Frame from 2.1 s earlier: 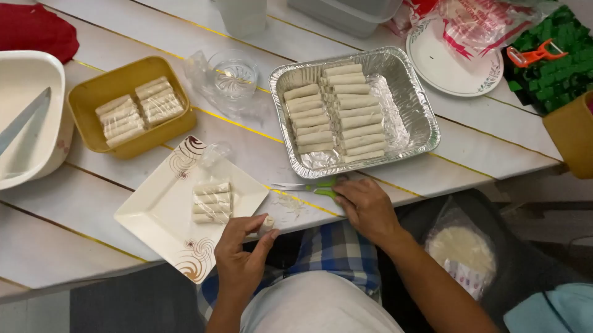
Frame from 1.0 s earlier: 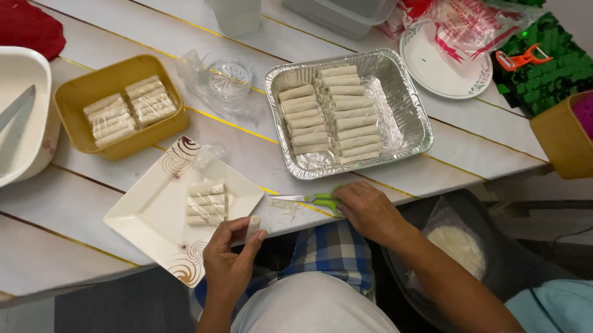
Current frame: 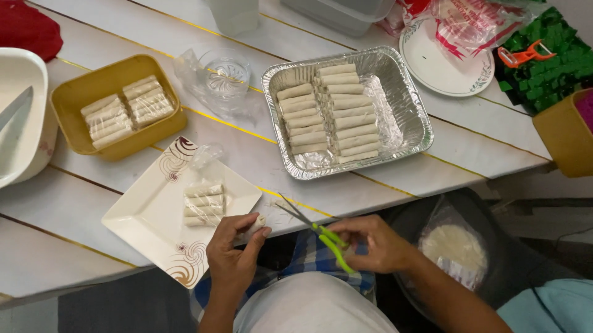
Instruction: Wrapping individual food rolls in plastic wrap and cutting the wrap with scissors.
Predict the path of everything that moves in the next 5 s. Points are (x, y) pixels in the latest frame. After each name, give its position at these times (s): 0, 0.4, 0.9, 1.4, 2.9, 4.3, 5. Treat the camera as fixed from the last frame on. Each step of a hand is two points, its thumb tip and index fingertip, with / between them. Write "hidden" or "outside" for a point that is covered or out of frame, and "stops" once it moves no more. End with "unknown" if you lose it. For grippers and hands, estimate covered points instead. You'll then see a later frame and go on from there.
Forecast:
green-handled scissors: (320, 231) (304, 246) (301, 246) (303, 248) (306, 246) (314, 242) (319, 215)
single spring roll: (256, 225) (259, 226) (260, 226) (263, 227) (266, 225) (269, 222) (263, 226)
left hand: (264, 229)/(256, 215) (265, 226)/(260, 218) (267, 228)/(260, 220) (266, 230)/(263, 222) (274, 228)/(272, 215) (263, 224)/(271, 211) (270, 228)/(273, 219)
right hand: (340, 260)/(327, 233) (324, 275)/(308, 248) (320, 275)/(305, 247) (320, 277)/(305, 252) (319, 279)/(305, 253) (322, 273)/(311, 253) (335, 243)/(330, 221)

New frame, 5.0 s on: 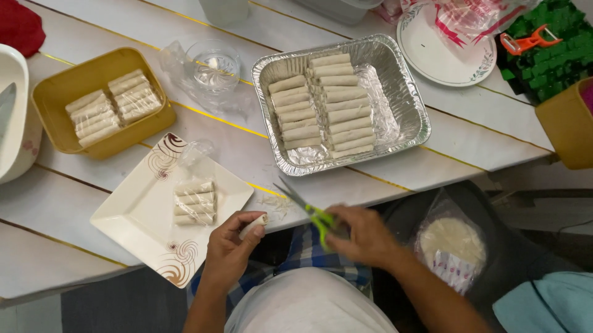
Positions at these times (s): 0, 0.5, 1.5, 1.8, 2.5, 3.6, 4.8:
green-handled scissors: (312, 212) (324, 188) (316, 187) stops
right hand: (329, 240)/(324, 217) (347, 201)/(342, 186) (277, 233)/(273, 219) (277, 230)/(271, 223) (274, 227)/(270, 224) (271, 228)/(271, 225) (275, 225)/(272, 214)

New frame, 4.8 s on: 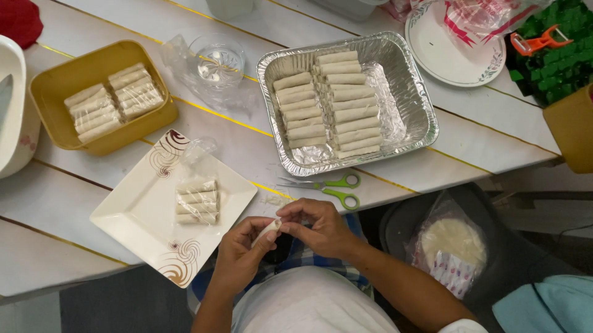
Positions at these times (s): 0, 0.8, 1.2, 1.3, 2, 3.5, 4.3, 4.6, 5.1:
single spring roll: (267, 231) (267, 230) (268, 234) (268, 234) (273, 230) (274, 241) (215, 240) (189, 200) (183, 193)
left hand: (274, 233)/(278, 224) (272, 233)/(271, 224) (278, 236)/(279, 227) (276, 236)/(279, 229) (272, 235)/(277, 227) (271, 242)/(270, 221) (218, 250)/(222, 231) (183, 208)/(189, 194) (182, 204)/(184, 176)
right hand: (283, 226)/(279, 214) (286, 228)/(284, 213) (282, 229)/(280, 217) (282, 230)/(280, 217) (279, 232)/(280, 226) (278, 250)/(273, 223) (262, 260)/(260, 231) (260, 247)/(260, 222) (260, 237)/(260, 212)

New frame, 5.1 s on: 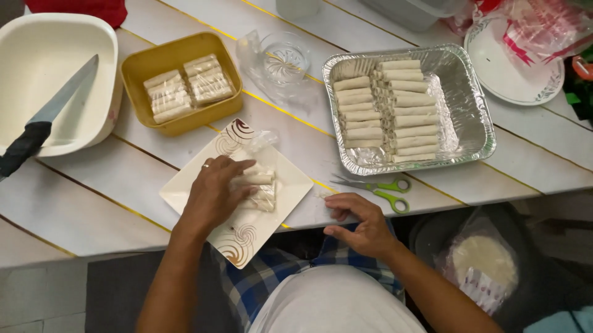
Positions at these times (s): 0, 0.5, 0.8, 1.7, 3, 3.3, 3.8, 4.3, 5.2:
left hand: (250, 190)/(255, 164) (242, 189)/(240, 159) (225, 195)/(220, 160) (239, 186)/(244, 175) (243, 192)/(241, 173) (250, 186)/(250, 176) (254, 183)/(254, 173) (256, 184)/(253, 175) (265, 185)/(261, 173)
right hand: (325, 229)/(327, 205) (323, 226)/(326, 202) (322, 226)/(325, 202) (318, 226)/(323, 201) (321, 226)/(323, 200) (322, 225)/(327, 200) (325, 225)/(328, 201) (376, 203)/(382, 185) (400, 211)/(395, 191)

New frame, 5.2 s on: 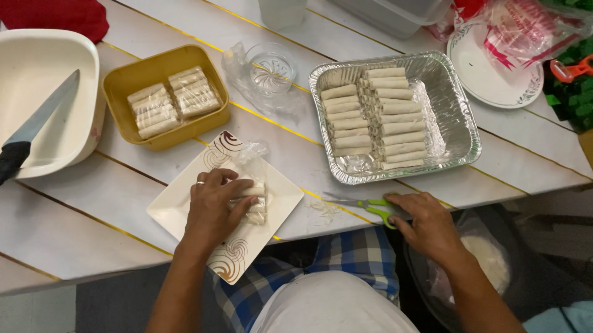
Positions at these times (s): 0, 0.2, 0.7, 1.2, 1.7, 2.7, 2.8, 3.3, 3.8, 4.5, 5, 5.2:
green-handled scissors: (367, 204) (369, 204) (380, 212) (337, 242) (329, 244) stops
single spring roll: (248, 191) (249, 190) (251, 194) (284, 211) (303, 213) stops
left hand: (255, 197)/(250, 185) (255, 195)/(251, 187) (255, 201)/(253, 193) (286, 217)/(283, 205) (306, 219)/(305, 204) stops
right hand: (391, 217)/(385, 198) (391, 220)/(386, 201) (387, 230)/(385, 207) (339, 275)/(330, 254) (335, 278)/(323, 260) (332, 277)/(322, 262) (332, 275)/(321, 262) (332, 277)/(321, 262) (327, 276)/(319, 261) (334, 278)/(321, 261) (338, 276)/(320, 262) (332, 279)/(320, 263)

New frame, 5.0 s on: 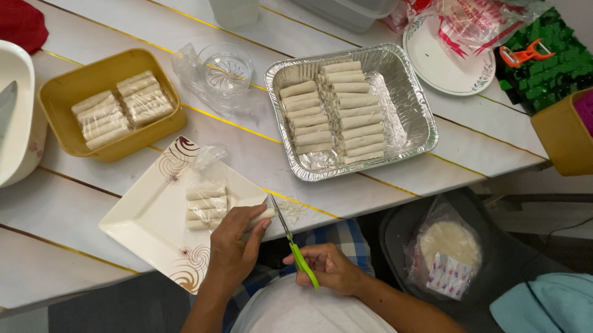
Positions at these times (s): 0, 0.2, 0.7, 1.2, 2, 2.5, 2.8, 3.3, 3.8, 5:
green-handled scissors: (294, 245) (293, 244) (294, 244) (301, 239) (315, 214) (333, 194) stops
single spring roll: (261, 216) (261, 216) (261, 216) (261, 216) (253, 221) (237, 227) (233, 228) (241, 243) (282, 222) (296, 213)
small clear plastic bag of rolls: (207, 201) (207, 201) (207, 201) (207, 201) (207, 201) (207, 201) (207, 201) (207, 201) (209, 199) (196, 213)
left hand: (264, 221)/(264, 207) (264, 221)/(264, 207) (264, 222)/(264, 208) (264, 223)/(263, 207) (258, 227)/(252, 212) (241, 235)/(242, 222) (240, 233)/(233, 213) (253, 245)/(243, 217) (231, 213)/(188, 190) (242, 199)/(231, 202)
right hand: (300, 275)/(284, 262) (297, 278)/(285, 263) (297, 280)/(285, 263) (303, 271)/(292, 257) (335, 240)/(331, 213) (355, 213)/(351, 196) (309, 217)/(308, 195) (253, 251)/(248, 240) (283, 232)/(282, 217) (296, 222)/(297, 207)

